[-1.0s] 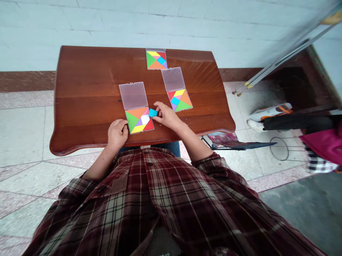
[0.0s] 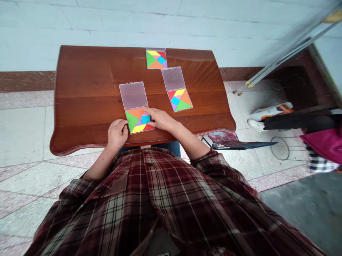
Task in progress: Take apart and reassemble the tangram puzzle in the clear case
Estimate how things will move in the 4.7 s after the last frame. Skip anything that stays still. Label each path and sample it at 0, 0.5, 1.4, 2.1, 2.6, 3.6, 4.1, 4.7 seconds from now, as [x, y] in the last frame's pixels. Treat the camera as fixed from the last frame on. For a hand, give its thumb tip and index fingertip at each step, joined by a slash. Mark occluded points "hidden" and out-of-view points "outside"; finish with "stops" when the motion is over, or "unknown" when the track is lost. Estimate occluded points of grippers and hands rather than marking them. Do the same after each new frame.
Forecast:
clear hinged plastic tangram case: [136, 108] [136, 108] [136, 108] [136, 108] [136, 107] [141, 109] [143, 112] [139, 109]
blue square tangram piece: [146, 119] [145, 118] [146, 119] [144, 118] [158, 113] [157, 114] [159, 115] [161, 114]
left hand: [126, 126]/[129, 124] [126, 126]/[129, 124] [126, 126]/[129, 124] [125, 126]/[128, 124] [129, 119]/[128, 110] [127, 105]/[125, 98] [130, 109]/[130, 107] [126, 108]/[128, 105]
right hand: [149, 123]/[142, 112] [149, 121]/[142, 114] [150, 121]/[143, 116] [146, 116]/[143, 116] [161, 113]/[159, 110] [160, 119]/[158, 114] [161, 119]/[159, 114] [164, 117]/[162, 114]

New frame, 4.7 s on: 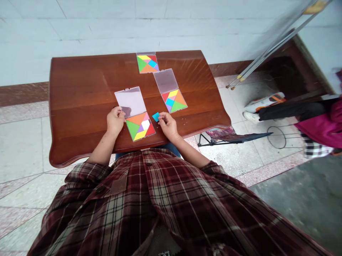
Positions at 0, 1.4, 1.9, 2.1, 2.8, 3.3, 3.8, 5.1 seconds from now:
red triangle tangram piece: [151, 130] [150, 134] [148, 122] [159, 112] [164, 118] stops
yellow parallelogram tangram piece: [140, 135] [140, 135] [140, 135] [140, 135] [138, 138] [145, 125] hidden hidden
right hand: [160, 120]/[158, 116] [155, 131]/[149, 131] [153, 122]/[153, 120] [163, 114]/[163, 113] [144, 141]/[140, 131] [150, 128]/[152, 128] [154, 124]/[152, 120] [143, 127]/[137, 120]

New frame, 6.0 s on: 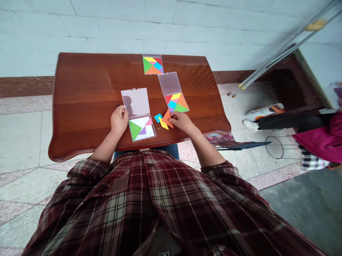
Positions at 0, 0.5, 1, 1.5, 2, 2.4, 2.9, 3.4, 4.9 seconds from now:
small pink triangle tangram piece: [149, 122] [149, 122] [153, 113] [170, 117] stops
small purple triangle tangram piece: [143, 132] [143, 132] [143, 132] [143, 132] [146, 132] [148, 131] [149, 130] [162, 127] [162, 129]
right hand: [170, 121]/[170, 118] [150, 120]/[146, 122] [153, 114]/[153, 114] [151, 126]/[148, 122] [146, 132]/[144, 126] [147, 133]/[147, 128] [150, 133]/[151, 133] [163, 129]/[164, 126] [136, 132]/[137, 125]

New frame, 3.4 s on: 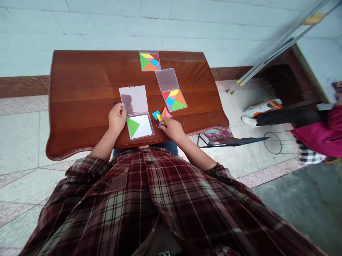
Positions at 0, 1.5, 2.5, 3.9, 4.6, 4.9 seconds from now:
large green triangle tangram piece: [132, 127] [129, 128] [139, 124] [184, 117] stops
left hand: [124, 110]/[126, 108] [122, 111]/[123, 108] [118, 116]/[119, 112] [122, 127]/[124, 125] stops
right hand: [161, 126]/[162, 123] [134, 130]/[135, 123] [143, 125]/[147, 126] [185, 116]/[188, 120] [181, 114]/[180, 114] [167, 117]/[168, 113]

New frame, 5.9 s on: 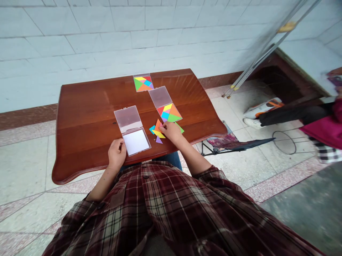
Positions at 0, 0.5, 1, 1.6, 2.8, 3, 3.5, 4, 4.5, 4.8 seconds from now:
right hand: [160, 127]/[163, 129] [167, 126]/[169, 128] [164, 129]/[165, 126] [160, 129]/[161, 125] [170, 121]/[173, 113] [170, 121]/[177, 110] [166, 125]/[164, 120] [178, 130]/[182, 126] [176, 134]/[182, 131] [179, 130]/[185, 131]

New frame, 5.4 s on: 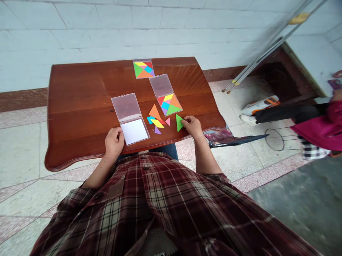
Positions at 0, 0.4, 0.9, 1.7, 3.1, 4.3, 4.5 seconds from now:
red triangle tangram piece: hidden hidden [161, 118] [164, 117] [138, 127] [141, 124] [140, 123]
left hand: [121, 134]/[123, 133] [121, 134]/[123, 132] [121, 134]/[123, 133] [121, 134]/[123, 133] [127, 134]/[130, 132] [137, 131]/[138, 127] [137, 127]/[138, 126]
right hand: [182, 121]/[183, 120] [168, 120]/[166, 118] [161, 121]/[160, 118] [161, 121]/[163, 121] [140, 124]/[142, 125] [144, 125]/[147, 131] [142, 126]/[145, 130]

